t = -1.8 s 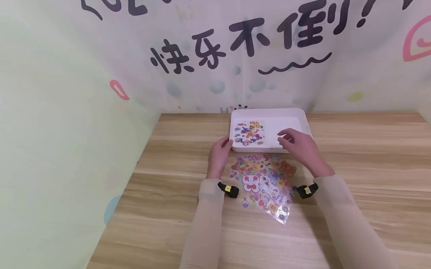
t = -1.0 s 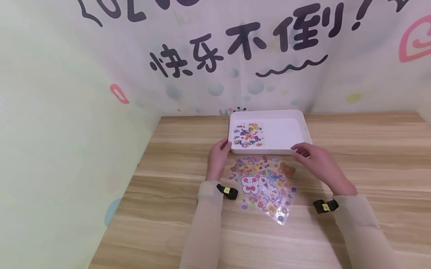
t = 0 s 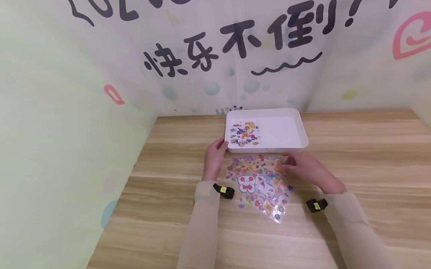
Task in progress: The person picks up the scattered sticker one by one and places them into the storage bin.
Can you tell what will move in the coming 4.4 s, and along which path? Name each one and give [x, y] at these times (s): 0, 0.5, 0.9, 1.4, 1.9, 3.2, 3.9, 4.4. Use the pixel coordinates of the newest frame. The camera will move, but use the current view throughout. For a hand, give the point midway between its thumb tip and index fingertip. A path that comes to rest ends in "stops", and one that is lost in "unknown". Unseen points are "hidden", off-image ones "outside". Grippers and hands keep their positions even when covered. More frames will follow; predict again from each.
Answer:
clear bear and bunny sticker sheet: [272, 183] [272, 183] [271, 186] [273, 183] [275, 181] [277, 181] [281, 178] [293, 170]
right hand: [279, 163] [271, 170] [266, 177] [277, 174] [283, 172] [284, 172] [293, 160] [311, 148]

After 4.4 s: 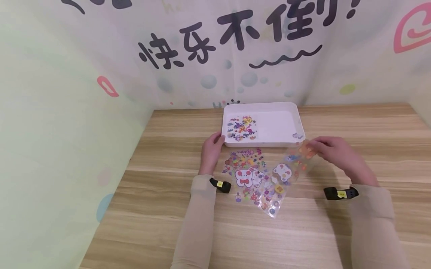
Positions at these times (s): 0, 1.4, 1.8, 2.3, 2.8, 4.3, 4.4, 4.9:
clear bear and bunny sticker sheet: [290, 165] [291, 147] [286, 143] [282, 136] [274, 128] [255, 122] [254, 122] [252, 125]
right hand: [308, 144] [320, 135] [316, 136] [311, 134] [301, 128] [276, 119] [275, 119] [271, 121]

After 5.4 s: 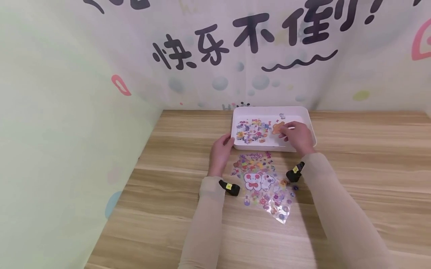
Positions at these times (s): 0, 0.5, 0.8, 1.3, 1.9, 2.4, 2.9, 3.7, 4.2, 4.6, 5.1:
right hand: [280, 128] [280, 129] [284, 127] [285, 128] [285, 129] [286, 126] [285, 124] [289, 124] [287, 126] [285, 130] [280, 132]

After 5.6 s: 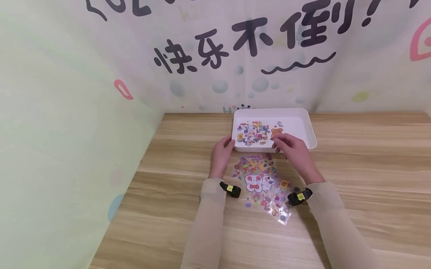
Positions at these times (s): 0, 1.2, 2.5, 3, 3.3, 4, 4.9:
clear bear and bunny sticker sheet: [260, 179] [260, 179] [260, 179] [260, 177] [262, 176] [270, 175] [274, 175]
right hand: [273, 140] [272, 165] [288, 190] [288, 187] [290, 184] [296, 170] [296, 166]

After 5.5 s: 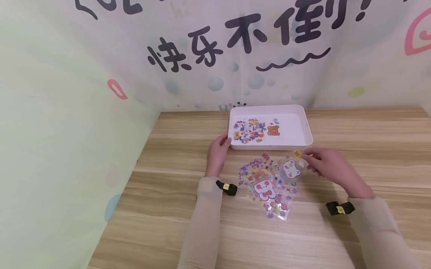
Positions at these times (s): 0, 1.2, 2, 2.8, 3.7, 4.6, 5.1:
clear bear and bunny sticker sheet: [281, 173] [305, 161] [314, 155] [318, 147] [307, 135] [284, 126] [277, 126]
right hand: [301, 158] [330, 144] [345, 139] [352, 136] [339, 134] [313, 125] [304, 123]

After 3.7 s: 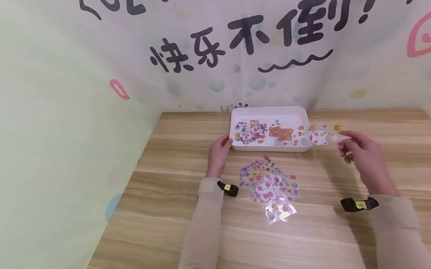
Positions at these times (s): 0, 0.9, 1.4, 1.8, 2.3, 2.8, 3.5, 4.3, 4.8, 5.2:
clear bear and bunny sticker sheet: [308, 136] [285, 127] [279, 127] [275, 128] [268, 124] [266, 123] [262, 129] [259, 131] stops
right hand: [341, 135] [314, 126] [306, 124] [301, 123] [292, 121] [289, 121] [283, 124] [282, 131] stops

